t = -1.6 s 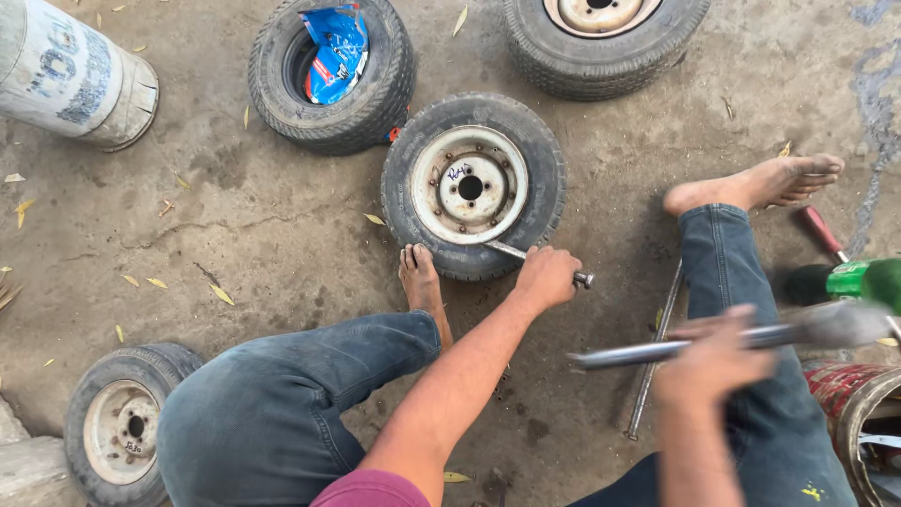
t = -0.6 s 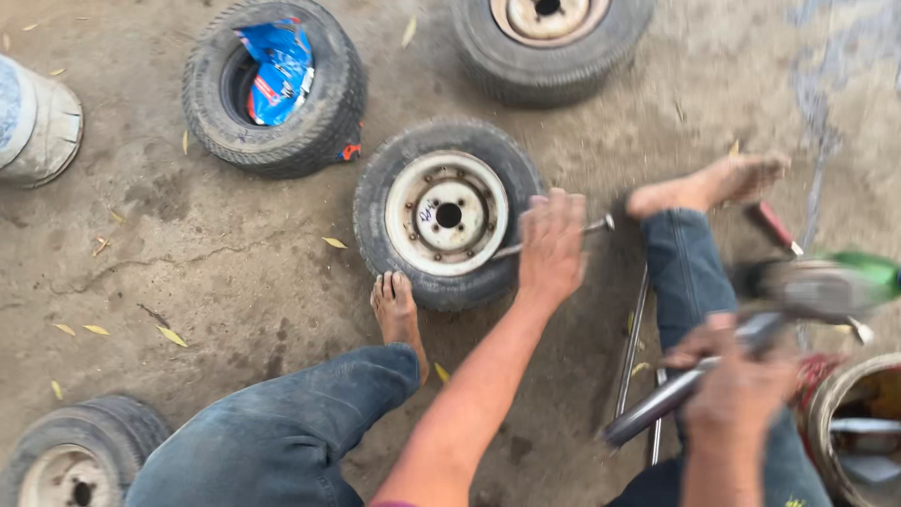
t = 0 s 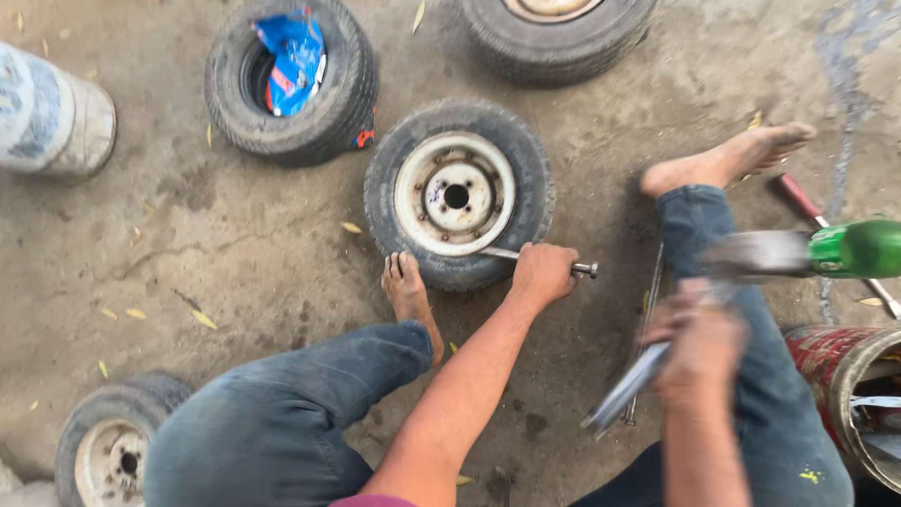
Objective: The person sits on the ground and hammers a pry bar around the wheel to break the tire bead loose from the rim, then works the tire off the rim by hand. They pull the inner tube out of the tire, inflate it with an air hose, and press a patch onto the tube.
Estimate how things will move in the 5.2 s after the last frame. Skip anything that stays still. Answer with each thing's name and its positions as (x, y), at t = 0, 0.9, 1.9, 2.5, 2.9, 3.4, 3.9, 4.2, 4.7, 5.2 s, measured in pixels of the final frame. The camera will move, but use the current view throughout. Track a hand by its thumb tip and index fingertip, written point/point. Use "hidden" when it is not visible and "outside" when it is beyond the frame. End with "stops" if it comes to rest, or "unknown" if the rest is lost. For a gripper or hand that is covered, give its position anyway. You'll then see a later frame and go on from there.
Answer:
short steel pry bar: (538, 261) (535, 281) (542, 273) (531, 286) (538, 272) (554, 244) (535, 262) (516, 270) (523, 256) (560, 209)
steel-handled sledge hammer: (683, 331) (670, 347) (660, 336) (590, 350) (624, 328) (711, 340) (624, 322) (582, 313) (603, 319) (728, 324)
left hand: (571, 273)/(566, 270) (498, 302)/(470, 242) (572, 292)/(579, 286) (510, 292)/(510, 246) (524, 296)/(486, 239) (593, 258)/(585, 244) (588, 282)/(589, 277) (563, 285)/(563, 278) (491, 292)/(468, 232) (584, 236)/(589, 188)
right hand: (704, 286)/(690, 293) (679, 301)/(664, 315) (650, 307)/(653, 315) (578, 314)/(585, 326) (607, 307)/(613, 327) (709, 306)/(707, 325) (528, 296)/(537, 309) (547, 288)/(561, 304) (586, 306)/(590, 318) (719, 306)/(718, 310)

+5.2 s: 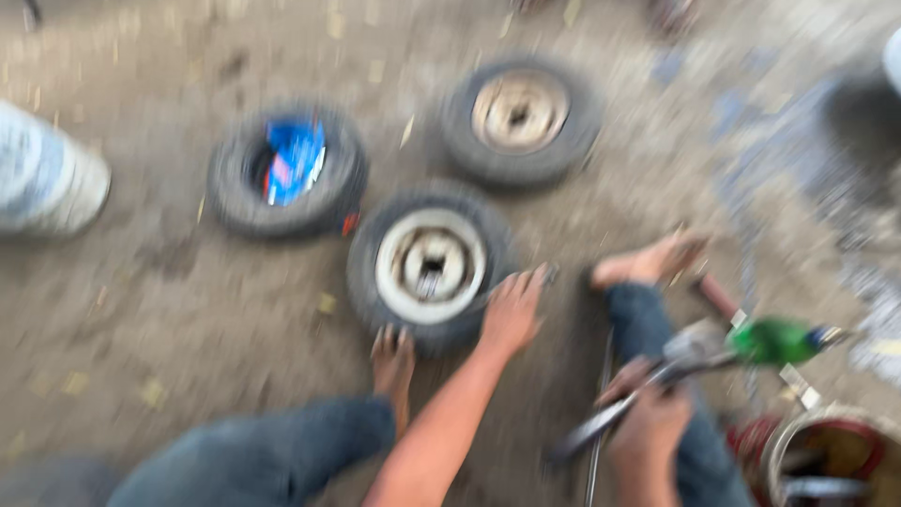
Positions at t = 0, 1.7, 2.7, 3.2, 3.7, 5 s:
short steel pry bar: (512, 287) (447, 349) (504, 327) (499, 330) (483, 330) (459, 339)
steel-handled sledge hammer: (650, 392) hidden (624, 415) (559, 412) (561, 428) (601, 417)
left hand: (533, 312)/(536, 270) (472, 380)/(472, 360) (541, 334)/(522, 338) (534, 329)/(515, 337) (509, 320)/(494, 336) (493, 341)/(475, 346)

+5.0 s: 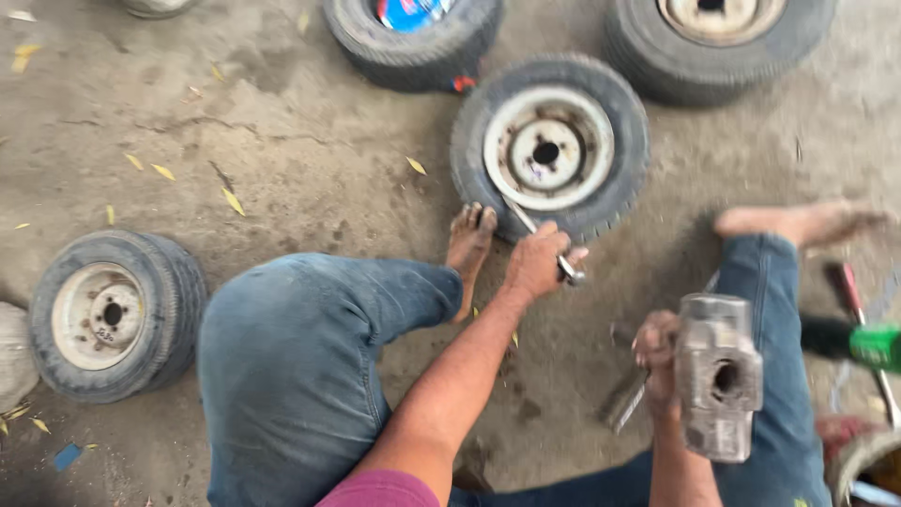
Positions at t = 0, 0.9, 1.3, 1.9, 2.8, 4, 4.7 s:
small tire on white rim: (549, 149) (549, 149) (551, 149) (565, 132) (581, 165) (535, 169) (535, 169)
short steel pry bar: (543, 241) (663, 278) (698, 288) (691, 301) (700, 309) (623, 273) (623, 238)
steel-handled sledge hammer: (683, 366) (603, 363) (603, 363) (603, 363) (603, 363) hidden (660, 349)
left hand: (581, 254)/(559, 253) (651, 229)/(638, 220) (551, 254)/(587, 187) (564, 53)/(567, 52) (576, 242)/(558, 198) (684, 301)/(658, 298) (684, 243)/(639, 251)
right hand: (650, 331)/(648, 332) (679, 275)/(649, 296) (703, 268)/(684, 291) (693, 276)/(677, 300) (689, 288)/(685, 304) (575, 355)/(587, 343) (679, 320)/(655, 338)

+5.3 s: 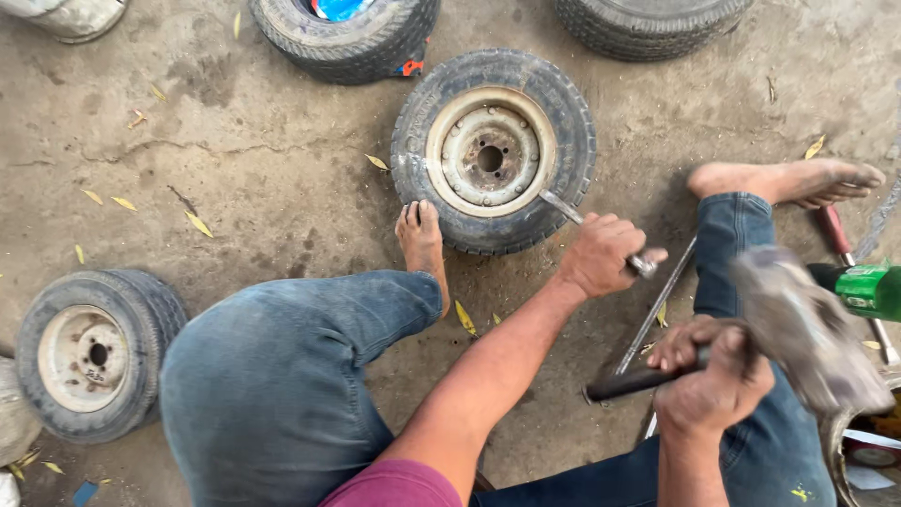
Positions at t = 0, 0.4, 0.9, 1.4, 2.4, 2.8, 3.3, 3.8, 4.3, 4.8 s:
short steel pry bar: (597, 232) (596, 217) (593, 221) (605, 208) (603, 218) (593, 209) (579, 250) (580, 230) (582, 233) (564, 236)
steel-handled sledge hammer: (725, 355) (680, 344) (684, 344) (691, 333) (758, 354) (646, 312) (766, 355) (652, 324) (776, 318) (762, 356)
left hand: (665, 251)/(629, 252) (662, 220)/(626, 228) (652, 226)/(623, 232) (636, 222)/(634, 222) (635, 235)/(638, 233) (629, 225)/(636, 214) (608, 278)/(605, 272) (624, 244)/(621, 241) (607, 245)/(610, 243) (591, 251)/(594, 250)
right hand: (725, 334)/(699, 341) (680, 320)/(673, 325) (693, 307)/(681, 327) (714, 311)/(696, 329) (835, 355)/(811, 372) (649, 270)/(649, 290) (827, 317)/(806, 344) (652, 272)/(654, 295) (815, 308)/(800, 332) (819, 307)/(812, 332)

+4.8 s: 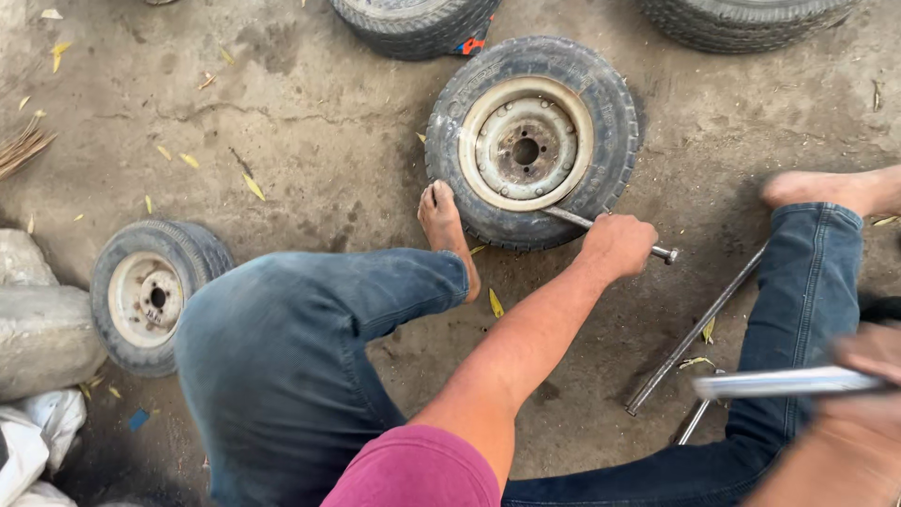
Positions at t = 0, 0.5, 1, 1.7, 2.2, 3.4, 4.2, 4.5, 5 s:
small tire on white rim: (531, 144) (531, 144) (531, 144) (549, 136) (540, 131) (540, 131) (540, 131) (532, 124) (537, 122)
short steel pry bar: (610, 232) (594, 234) (586, 234) (651, 199) (629, 210) (614, 218) (584, 223) (590, 221) (645, 163)
steel-handled sledge hammer: (816, 382) (699, 328) (647, 334) (838, 359) (708, 298) (795, 334) (643, 317) (667, 309) (740, 335)
left hand: (637, 250)/(641, 250) (620, 254)/(626, 254) (620, 250)/(624, 246) (636, 195)/(655, 147) (668, 226)/(671, 223) (649, 240)/(647, 235) (617, 250)/(620, 246) (563, 234)/(578, 175) (639, 158)/(647, 96)
right hand: (893, 337)/(881, 365) (713, 288)/(708, 308) (663, 293)/(659, 300) (885, 313)/(854, 338) (690, 261)/(691, 274) (809, 285)/(796, 303) (636, 282)/(642, 302) (677, 261)/(674, 284) (774, 290)/(762, 322)

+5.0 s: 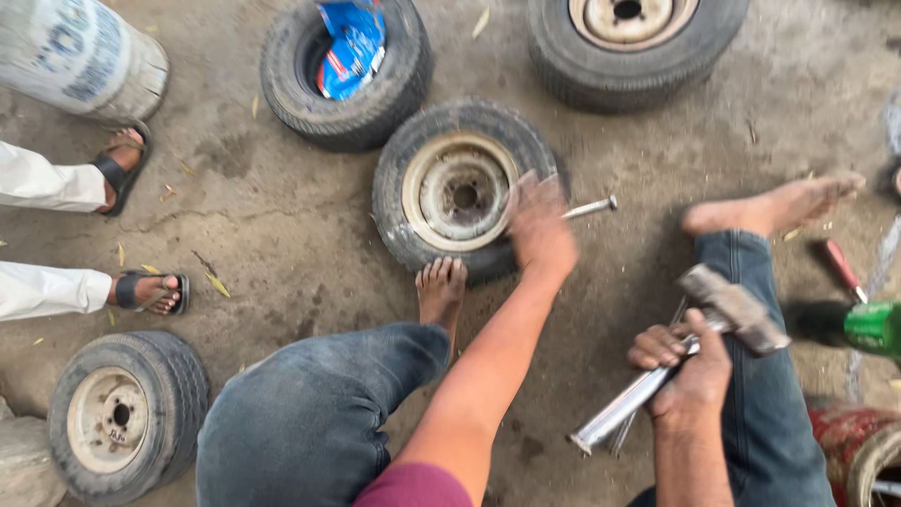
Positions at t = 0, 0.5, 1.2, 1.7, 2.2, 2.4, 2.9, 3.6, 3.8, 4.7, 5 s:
small tire on white rim: (467, 193) (462, 192) (462, 192) (462, 192) (462, 192) (455, 189) (449, 197) stops
short steel pry bar: (566, 215) (557, 247) (544, 257) (526, 270) (515, 267) (516, 268) (544, 243) (531, 260) (532, 260) (500, 271) (516, 263)
steel-handled sledge hammer: (679, 359) (768, 350) (755, 346) (756, 370) (589, 354) (631, 343) (822, 395) (798, 367) (630, 343) (576, 357) (649, 341)
left hand: (561, 211)/(553, 161) (615, 261)/(607, 249) (587, 275)/(584, 262) (564, 293)/(570, 282) (539, 276)/(550, 256) (506, 275)/(471, 225) (600, 257)/(589, 239) (568, 275)/(563, 260) (560, 274)/(557, 267) (513, 269)/(524, 249) (508, 261)/(463, 224)
right hand: (697, 313)/(693, 344) (814, 323)/(795, 337) (809, 328)/(797, 337) (807, 325)/(781, 359) (583, 318)/(589, 332) (630, 303)/(633, 319) outside (853, 347)/(839, 351) (630, 317)/(631, 327) (571, 321)/(581, 337) (650, 307)/(658, 325)

